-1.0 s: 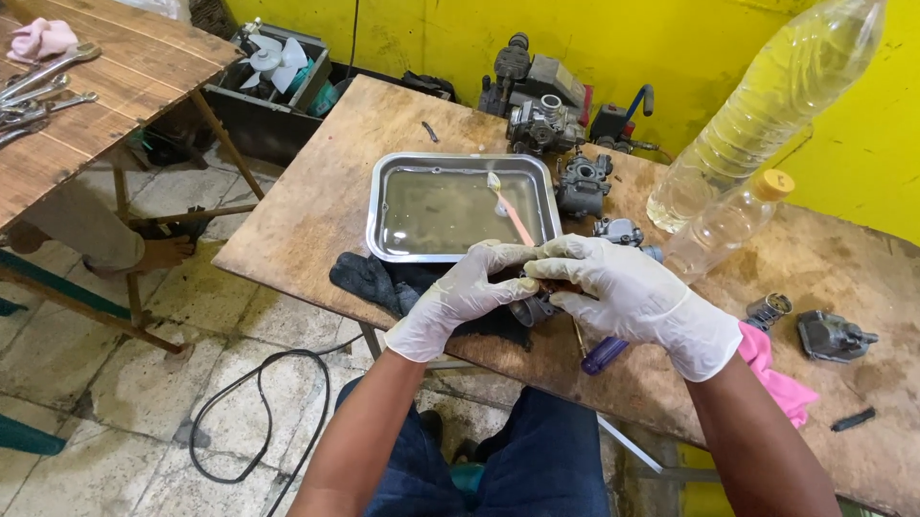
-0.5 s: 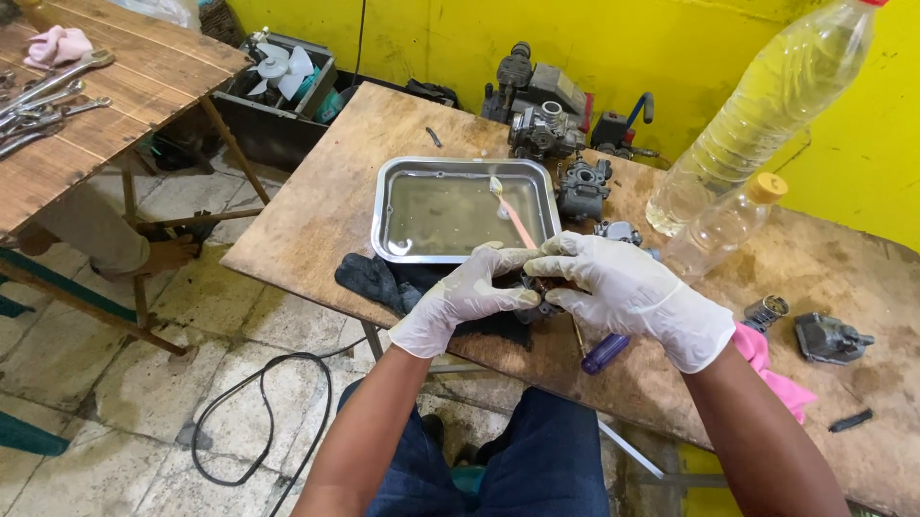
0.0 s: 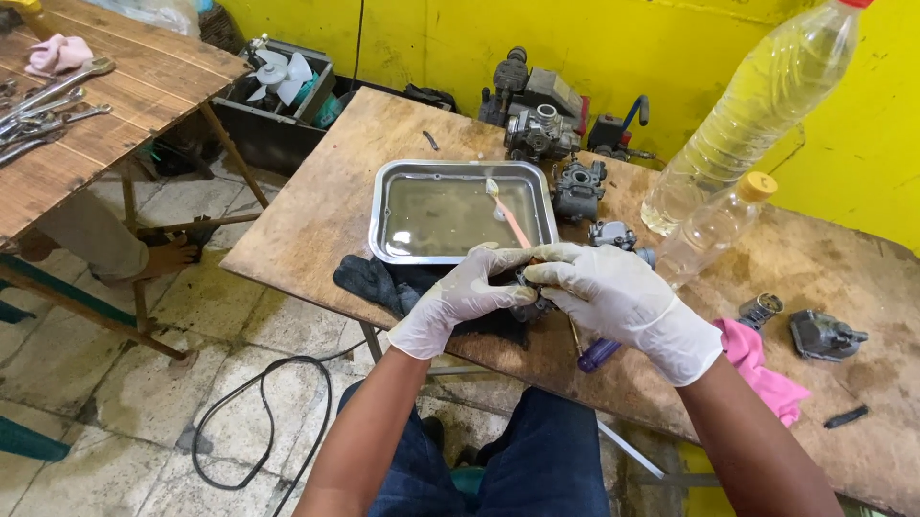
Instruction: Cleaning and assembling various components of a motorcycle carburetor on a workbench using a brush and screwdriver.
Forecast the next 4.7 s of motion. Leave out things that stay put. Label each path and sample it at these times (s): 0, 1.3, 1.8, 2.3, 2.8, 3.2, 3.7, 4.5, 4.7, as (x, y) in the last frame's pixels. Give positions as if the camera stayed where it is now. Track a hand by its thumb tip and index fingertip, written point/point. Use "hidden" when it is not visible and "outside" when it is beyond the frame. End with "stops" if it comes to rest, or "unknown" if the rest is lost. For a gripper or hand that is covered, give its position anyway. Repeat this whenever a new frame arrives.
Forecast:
gray metal float bowl cover: (824, 335) (824, 335) (824, 335) (824, 335) (824, 335) (824, 335) (825, 334) (659, 307) (600, 287)
left hand: (553, 300)/(554, 251) (544, 318)/(545, 253) (547, 344)/(545, 245) (546, 346)/(543, 244) (540, 340)/(540, 246) (543, 339)/(545, 248) (542, 337)/(540, 248) (541, 336)/(528, 233) (543, 338)/(522, 229)
right hand: (535, 290)/(525, 279) (582, 285)/(559, 233) (585, 329)/(562, 270) (561, 336)/(569, 259) (690, 396)/(703, 353) (870, 371)/(890, 340) (808, 332)/(840, 323) (665, 344)/(671, 260) (592, 330)/(602, 242)

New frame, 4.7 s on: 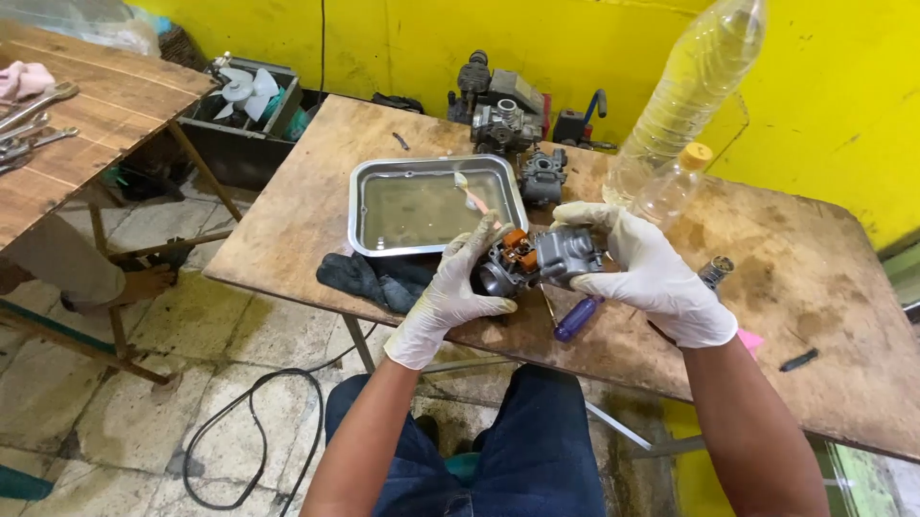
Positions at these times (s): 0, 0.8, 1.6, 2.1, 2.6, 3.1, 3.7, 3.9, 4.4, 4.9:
gray metal float bowl cover: (566, 253) (530, 242) (565, 215) (525, 251) stops
right hand: (562, 292)/(565, 213) (542, 271)/(506, 216) (598, 235)/(558, 175) (540, 272)/(499, 222) (543, 268)/(502, 222) (535, 274)/(496, 227) (528, 270)/(502, 246) (529, 273)/(503, 234) (509, 286)/(547, 224) (511, 283)/(547, 224)

